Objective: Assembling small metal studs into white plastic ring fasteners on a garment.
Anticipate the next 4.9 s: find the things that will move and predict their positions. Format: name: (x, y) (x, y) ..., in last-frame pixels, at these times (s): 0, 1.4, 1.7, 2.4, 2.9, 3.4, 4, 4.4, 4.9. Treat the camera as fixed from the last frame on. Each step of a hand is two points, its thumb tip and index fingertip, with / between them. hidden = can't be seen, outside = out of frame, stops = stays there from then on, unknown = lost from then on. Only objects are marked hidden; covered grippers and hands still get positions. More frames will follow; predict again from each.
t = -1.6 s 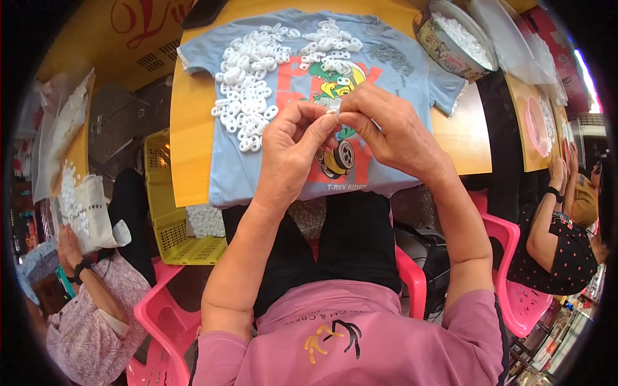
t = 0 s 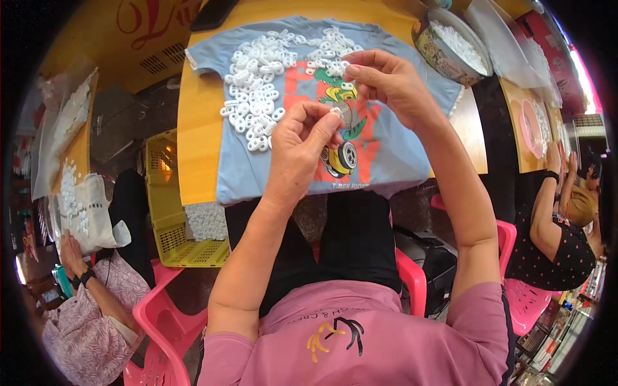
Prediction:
white oval plastic fastener shell: (345, 69) (341, 104) (338, 104) (348, 116) (310, 153) (152, 191) hidden hidden hidden
left hand: (335, 116)/(333, 115) (332, 110)/(332, 109) (330, 111)/(330, 112) (344, 124)/(354, 103) (314, 159)/(341, 149) (152, 198)/(162, 174) (159, 213)/(158, 202) (213, 183)/(211, 169) (306, 132)/(312, 121)
right hand: (352, 67)/(345, 65) (351, 112)/(346, 93) (346, 114)/(341, 97) (366, 119)/(355, 74) (327, 155)/(324, 93) (338, 68)/(333, 59) (306, 55)/(307, 49) (299, 58)/(301, 52) (316, 77)/(311, 72)

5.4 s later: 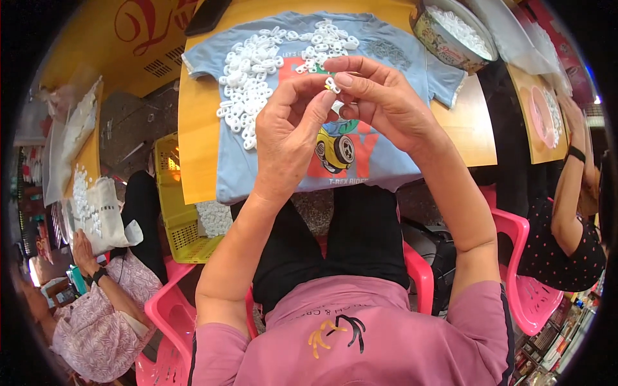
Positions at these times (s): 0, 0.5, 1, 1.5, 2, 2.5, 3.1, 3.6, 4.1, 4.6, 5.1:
small white plastic two-hole insert: (332, 86) (335, 96) (337, 111) stops
left hand: (330, 95)/(329, 81) (333, 103)/(330, 99) (335, 117)/(335, 112) stops
right hand: (344, 75)/(325, 66) (348, 96)/(340, 87) (376, 92)/(374, 81) (406, 95)/(412, 91) (401, 98)/(404, 92) (400, 97)/(402, 91) (409, 88)/(401, 70) (411, 87)/(402, 71) (406, 93)/(400, 84) (406, 102)/(401, 90) (410, 104)/(402, 92)

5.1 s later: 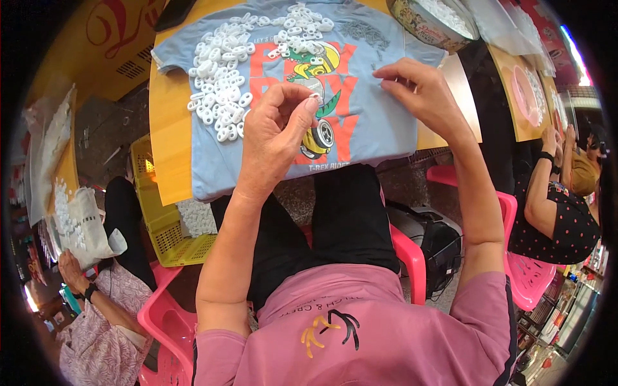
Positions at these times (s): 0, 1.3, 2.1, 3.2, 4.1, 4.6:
small white plastic two-hole insert: (315, 96) (316, 96) (317, 95) hidden (290, 86) (302, 85)
left hand: (315, 102)/(313, 98) (316, 102)/(314, 98) (316, 101)/(314, 97) (374, 73)/(370, 69) (288, 74)/(284, 71) (286, 94)/(279, 85)
right hand: (390, 83)/(382, 71) (388, 68)/(386, 67) (385, 61)/(373, 57) (390, 72)/(376, 69) (394, 80)/(384, 82) (368, 89)/(360, 93)

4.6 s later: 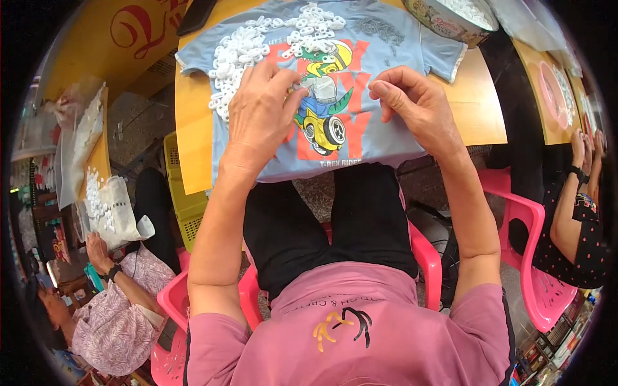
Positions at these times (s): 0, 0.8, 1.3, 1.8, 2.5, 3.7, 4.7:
small white plastic two-hole insert: (311, 84) (329, 82) (331, 87) (331, 90) (329, 91) stops
left hand: (301, 93)/(293, 84) (324, 86)/(327, 80) (328, 88)/(328, 87) (330, 92)/(328, 93) (327, 92)/(325, 94) stops
right hand: (378, 86)/(372, 90) (346, 77)/(339, 79) (344, 75)/(337, 81) (341, 78)/(336, 82) (340, 80)/(337, 84) (334, 83)/(330, 86) (336, 82)/(331, 84)

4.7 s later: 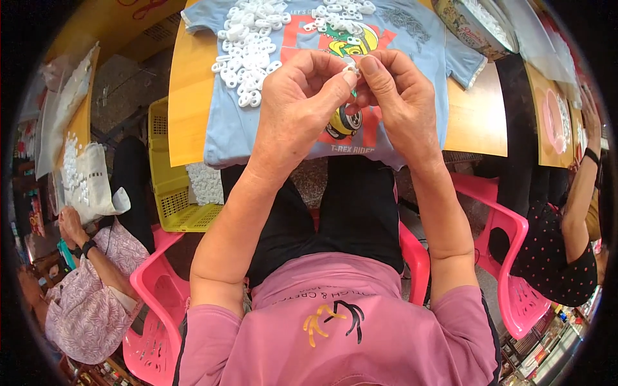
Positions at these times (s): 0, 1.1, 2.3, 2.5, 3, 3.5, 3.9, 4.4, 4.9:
small white plastic two-hole insert: (351, 69) (344, 78) (329, 76) (333, 78) (320, 69) (311, 66) stops
white oval plastic fastener shell: hidden hidden hidden hidden (348, 21) (327, 60) (329, 63) (326, 67) (331, 68)
left hand: (352, 72)/(347, 72) (343, 80)/(341, 81) (328, 81)/(326, 78) (330, 84)/(327, 81) (316, 74)/(316, 70) (309, 70)/(310, 69) (311, 72)/(311, 70) (311, 76)/(311, 72) (307, 75)/(307, 71)
right hand: (365, 64)/(356, 66) (363, 82)/(364, 73) (375, 8)/(378, 0) (369, 11)/(370, 3) (355, 15)/(339, 16) (342, 62)/(325, 48) (343, 68)/(327, 56) (335, 75)/(323, 60) (336, 77)/(330, 66)

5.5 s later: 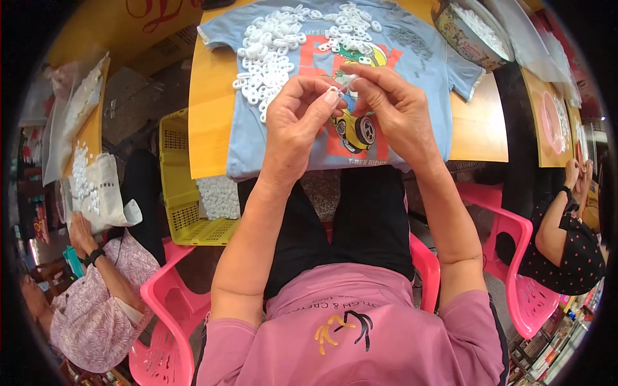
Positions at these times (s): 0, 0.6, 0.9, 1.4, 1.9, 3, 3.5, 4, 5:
white oval plastic fastener shell: (351, 82) (348, 80) (347, 81) (336, 81) (363, 93) (179, 199) hidden hidden hidden
left hand: (333, 93)/(332, 88) (333, 91)/(334, 89) (338, 91)/(339, 91) (333, 89)/(334, 88) (351, 104)/(350, 79) (191, 206)/(186, 182) (294, 165)/(300, 149) (351, 101)/(358, 98) (354, 112)/(361, 106)
right hand: (355, 87)/(346, 73) (360, 84)/(352, 70) (358, 87)/(352, 71) (351, 89)/(345, 74) (380, 93)/(371, 59) (337, 93)/(328, 80) (359, 30)/(360, 23) (309, 38)/(307, 26) (323, 30)/(320, 22)

